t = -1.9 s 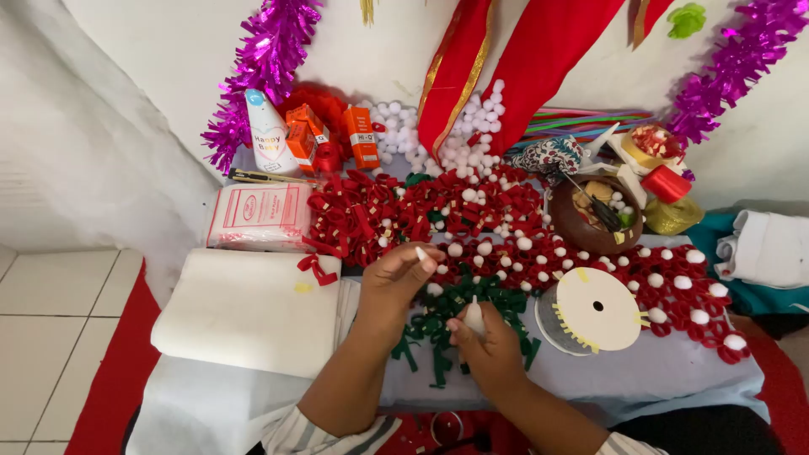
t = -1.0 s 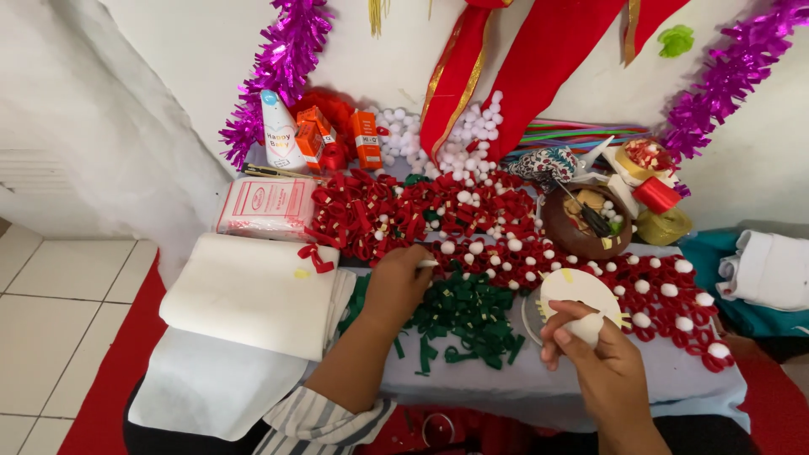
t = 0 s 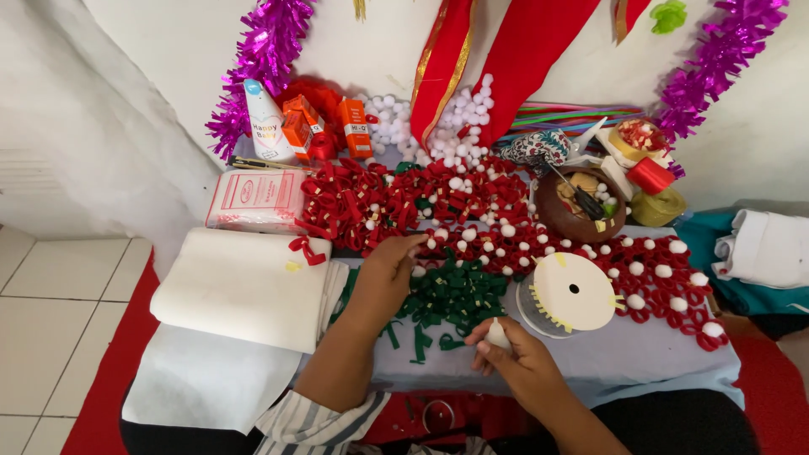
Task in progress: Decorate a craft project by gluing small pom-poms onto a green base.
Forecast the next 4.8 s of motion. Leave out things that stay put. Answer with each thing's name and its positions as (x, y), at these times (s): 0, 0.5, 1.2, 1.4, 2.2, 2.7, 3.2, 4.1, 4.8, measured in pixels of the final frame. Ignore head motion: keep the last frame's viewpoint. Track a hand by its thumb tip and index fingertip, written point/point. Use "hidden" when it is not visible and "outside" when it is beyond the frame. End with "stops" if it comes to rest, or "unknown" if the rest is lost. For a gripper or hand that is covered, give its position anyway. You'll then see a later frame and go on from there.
small white glue bottle: (497, 336) (497, 337) (505, 340) (507, 345) (512, 335) (505, 320) (503, 321) (507, 325) (508, 327)
white pom-pom: hidden hidden hidden hidden (463, 159) (445, 302) (452, 308) stops
left hand: (409, 256)/(425, 233) (423, 271)/(427, 267) (439, 174)/(456, 161) (432, 157)/(437, 153) (456, 162)/(464, 147) (438, 303)/(441, 285) (445, 310)/(448, 284) stops
right hand: (480, 342)/(470, 341) (483, 343)/(473, 338) (488, 343)/(481, 338) (491, 349)/(483, 345) (493, 338)/(500, 331) (505, 327)/(508, 317) (507, 330)/(506, 319) (512, 332)/(512, 321) (514, 334)/(511, 322)

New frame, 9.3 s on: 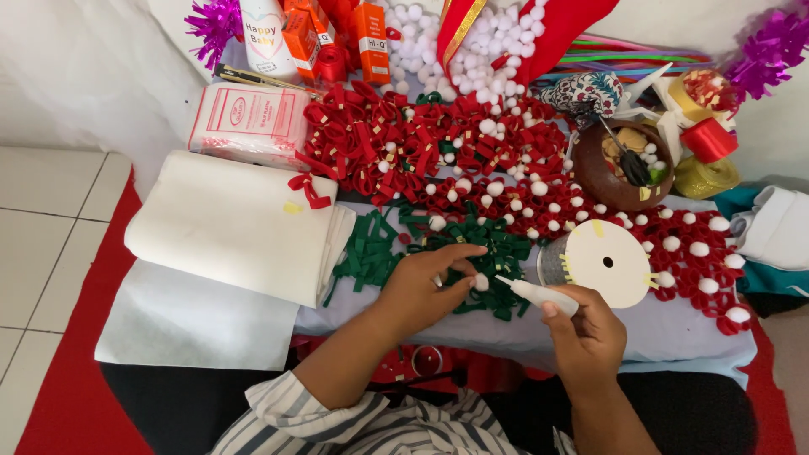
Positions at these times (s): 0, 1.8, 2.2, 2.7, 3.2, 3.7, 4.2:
white pom-pom: (480, 282) hidden hidden hidden hidden (529, 259) (523, 287)
left hand: (470, 281)/(483, 247) (242, 198)/(222, 169) outside unknown
right hand: (548, 304)/(549, 293) (618, 217)/(621, 174) (541, 278)/(510, 263) (582, 314)/(563, 295) (504, 300)/(491, 298) (538, 263)/(523, 250) (542, 304)/(505, 267)

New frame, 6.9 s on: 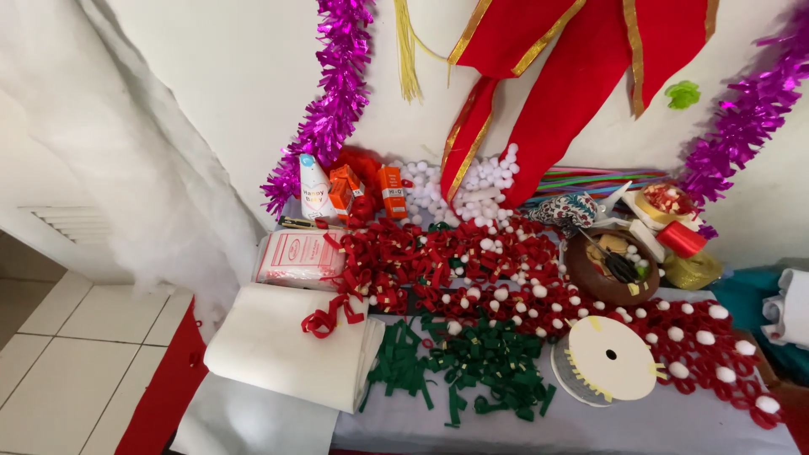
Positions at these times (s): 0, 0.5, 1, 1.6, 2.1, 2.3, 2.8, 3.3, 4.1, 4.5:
small white glue bottle: hidden hidden hidden hidden hidden hidden hidden hidden (646, 276) (640, 299)

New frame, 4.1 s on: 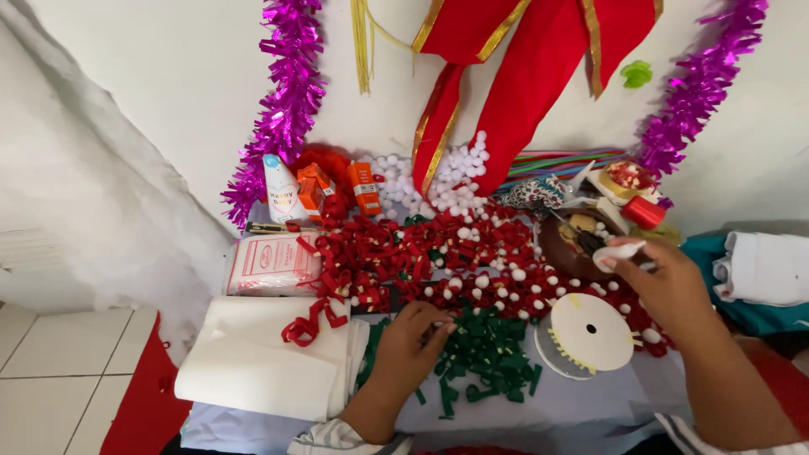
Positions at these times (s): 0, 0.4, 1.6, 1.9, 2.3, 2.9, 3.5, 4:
small white glue bottle: (616, 255) (614, 279) (604, 306) stops
left hand: (449, 324)/(453, 316) (448, 327)/(450, 322) (451, 332)/(451, 326) (447, 328)/(451, 320) (431, 320)/(454, 324) (401, 300)/(437, 294) (407, 301)/(431, 305) (421, 310)/(422, 326)
right hand: (608, 260)/(608, 248) (607, 282)/(605, 270) (594, 316)/(601, 287) (594, 316)/(618, 270) (596, 315)/(621, 269) (617, 306)/(625, 268) stops

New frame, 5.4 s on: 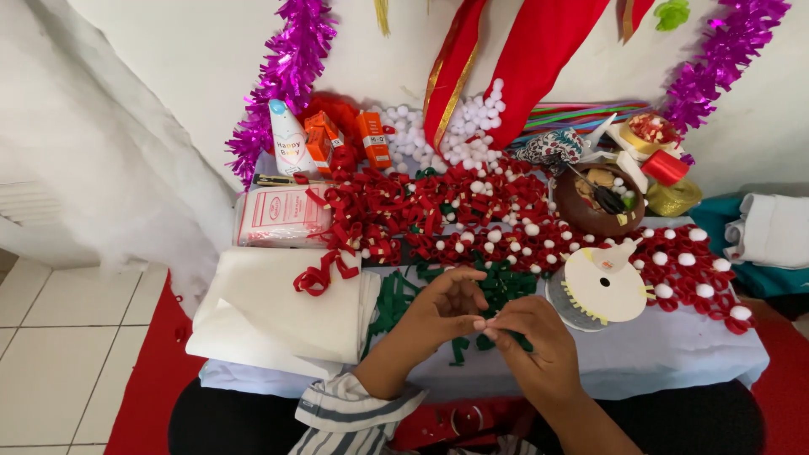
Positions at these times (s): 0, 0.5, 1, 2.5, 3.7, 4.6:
small white glue bottle: (614, 257) (614, 257) (614, 257) (518, 251) (498, 221) (498, 217)
left hand: (483, 318)/(486, 277) (484, 330)/(497, 280) (481, 356)/(514, 296) (473, 295)/(466, 258) (470, 301)/(486, 295) (470, 295)/(482, 286)
right hand: (489, 330)/(488, 325) (496, 345)/(491, 340) (483, 368)/(486, 350) (509, 258)/(510, 249) (502, 222)/(504, 227) (518, 220)/(525, 208)

